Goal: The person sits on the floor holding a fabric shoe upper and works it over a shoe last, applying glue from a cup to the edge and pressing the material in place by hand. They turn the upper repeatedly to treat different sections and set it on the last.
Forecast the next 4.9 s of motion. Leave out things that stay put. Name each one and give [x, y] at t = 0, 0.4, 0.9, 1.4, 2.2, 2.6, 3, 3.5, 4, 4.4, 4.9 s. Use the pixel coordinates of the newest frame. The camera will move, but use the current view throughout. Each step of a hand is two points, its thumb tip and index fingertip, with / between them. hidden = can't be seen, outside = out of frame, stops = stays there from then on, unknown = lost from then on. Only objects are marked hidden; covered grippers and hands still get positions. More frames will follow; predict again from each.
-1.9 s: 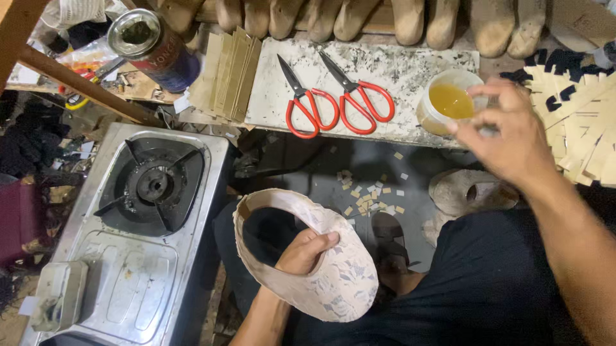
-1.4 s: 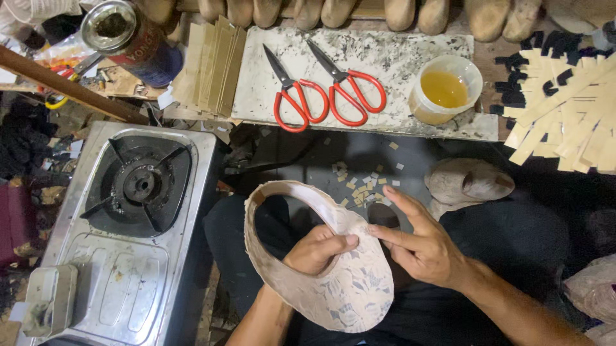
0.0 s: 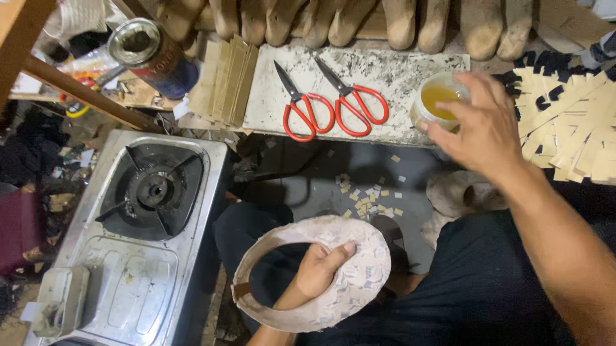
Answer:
beige lace shoe upper: [316, 274] [303, 271] [315, 277] [306, 285] [305, 271] [332, 270] [317, 260] [326, 262] [334, 268] [328, 269] [335, 262]
left hand: [351, 246]/[364, 246] [334, 244]/[350, 247] [351, 258]/[369, 251] [345, 262]/[363, 255] [331, 236]/[348, 233] [337, 232]/[342, 222] [309, 216]/[319, 216] [330, 225]/[336, 202] [346, 245]/[357, 209] [337, 240]/[346, 203] [348, 228]/[356, 228]
right hand: [424, 130]/[436, 103] [438, 131]/[454, 134] [394, 249]/[373, 239] [397, 257]/[380, 254] [389, 252]/[376, 244] [367, 248]/[364, 200] [414, 127]/[431, 92] [408, 201]/[403, 182] [390, 227]/[373, 214] [390, 238]/[375, 231] [377, 244]/[376, 209]

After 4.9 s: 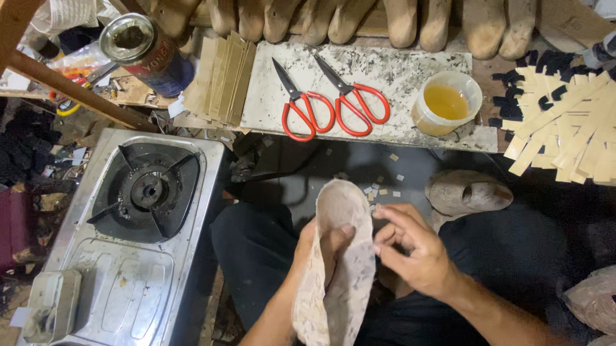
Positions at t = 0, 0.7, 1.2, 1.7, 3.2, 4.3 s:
beige lace shoe upper: [335, 264] [332, 264] [335, 257] [333, 256] [320, 239] [314, 228]
left hand: [348, 229]/[356, 229] [342, 234]/[347, 227] [338, 225]/[341, 209] [343, 233]/[341, 246] [333, 215]/[341, 235] [336, 220]/[346, 221]
right hand: [377, 245]/[376, 210] [393, 242]/[369, 232] [376, 254]/[368, 224] [424, 122]/[440, 88] [390, 253]/[373, 245] [404, 192]/[406, 180]

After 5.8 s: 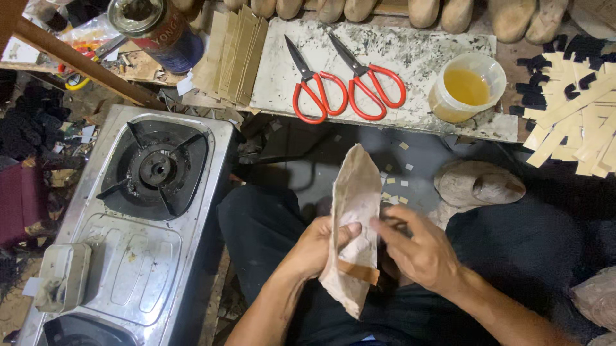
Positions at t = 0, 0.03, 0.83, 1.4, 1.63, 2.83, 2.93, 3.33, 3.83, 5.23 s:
beige lace shoe upper: [354, 229] [350, 229] [339, 228] [273, 185] [380, 193] outside outside outside outside outside
left hand: [355, 226]/[365, 225] [354, 226]/[364, 223] [359, 233]/[372, 235] [320, 207]/[333, 213] [308, 192]/[315, 195] [317, 193]/[314, 190] [316, 195]/[317, 192] [324, 207]/[319, 202] [329, 187]/[322, 187] [329, 191]/[324, 201]
right hand: [386, 244]/[373, 226] [386, 247]/[372, 229] [399, 240]/[385, 233] [344, 261]/[381, 208] [412, 260]/[469, 215] outside outside outside outside outside

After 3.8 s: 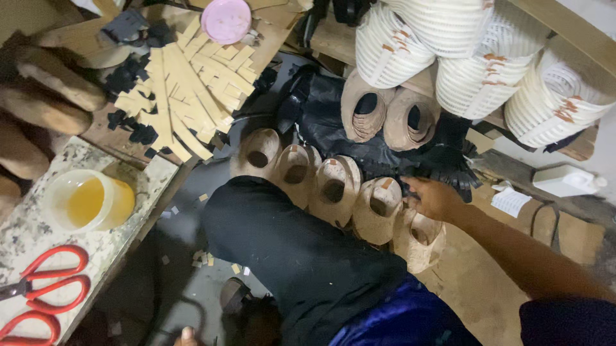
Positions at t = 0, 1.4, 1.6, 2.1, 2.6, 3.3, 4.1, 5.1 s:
stack of tan shoe uppers: [412, 120] [414, 155] [394, 152] [351, 151] [344, 169] [344, 174] [423, 123] [423, 123]
stack of pinkish lace shoe uppers: [366, 106] [366, 106] [366, 106] [366, 106] [366, 106] [366, 106] [366, 106] [288, 119]
left hand: [197, 304]/[197, 309] [202, 305]/[213, 311] [213, 307]/[222, 329] [232, 307]/[237, 321] [240, 308]/[238, 327] [239, 310]/[236, 325] [243, 304]/[236, 316] [256, 285]/[255, 288]
right hand: [398, 200]/[394, 170] [423, 183]/[444, 139] [418, 196]/[430, 143] [427, 149]/[408, 124] [422, 140]/[390, 146] [407, 146]/[382, 145] [365, 148]/[377, 103] [339, 194]/[349, 136]

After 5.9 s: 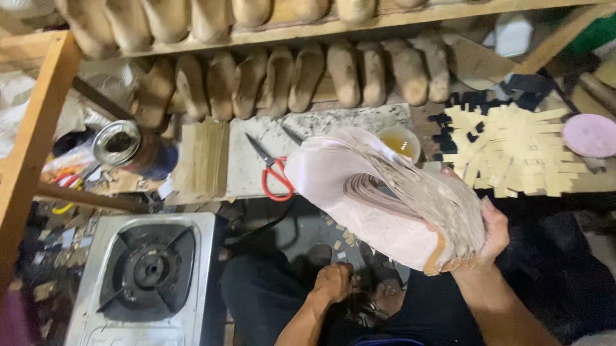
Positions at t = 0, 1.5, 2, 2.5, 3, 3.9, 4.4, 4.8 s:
stack of pinkish lace shoe uppers: [385, 197] [285, 151] stops
pinkish lace shoe upper: hidden hidden hidden hidden [274, 165] [229, 191] [270, 312] [303, 291]
left hand: [361, 276]/[352, 275] [274, 198]/[260, 187] [261, 202]/[259, 191] [269, 200]/[272, 199] [255, 214]/[258, 213] [232, 236]/[230, 231] [304, 264]/[300, 267] [315, 247]/[325, 249]
right hand: [491, 205]/[447, 175] [376, 279]/[374, 253] [369, 281]/[365, 258] [371, 285]/[365, 263] [373, 283]/[366, 261] [307, 232]/[299, 213] [376, 170]/[387, 144] [387, 181]/[393, 151]

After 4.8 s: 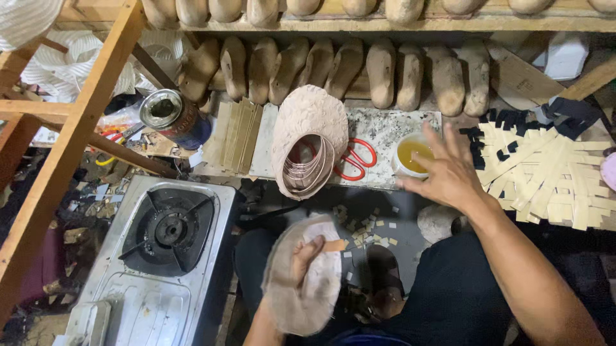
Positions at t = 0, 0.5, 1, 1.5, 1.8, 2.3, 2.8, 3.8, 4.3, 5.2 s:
pinkish lace shoe upper: [303, 276] [327, 276] [340, 283] [346, 272] [320, 274] [321, 274] [348, 267] [330, 252] [301, 173] [322, 156]
left hand: [321, 237]/[331, 241] [340, 228]/[352, 231] [344, 231]/[356, 228] [339, 229]/[348, 219] [319, 224]/[329, 217] [324, 223]/[330, 217] [349, 219]/[360, 210] [321, 213]/[321, 200] [297, 171]/[301, 167] [332, 155]/[334, 147]
right hand: [403, 187]/[415, 158] [393, 241]/[385, 220] [394, 252]/[372, 238] [389, 246]/[375, 243] [406, 181]/[415, 158] [407, 195]/[416, 193] [385, 236]/[368, 221] [412, 188]/[419, 159] unknown

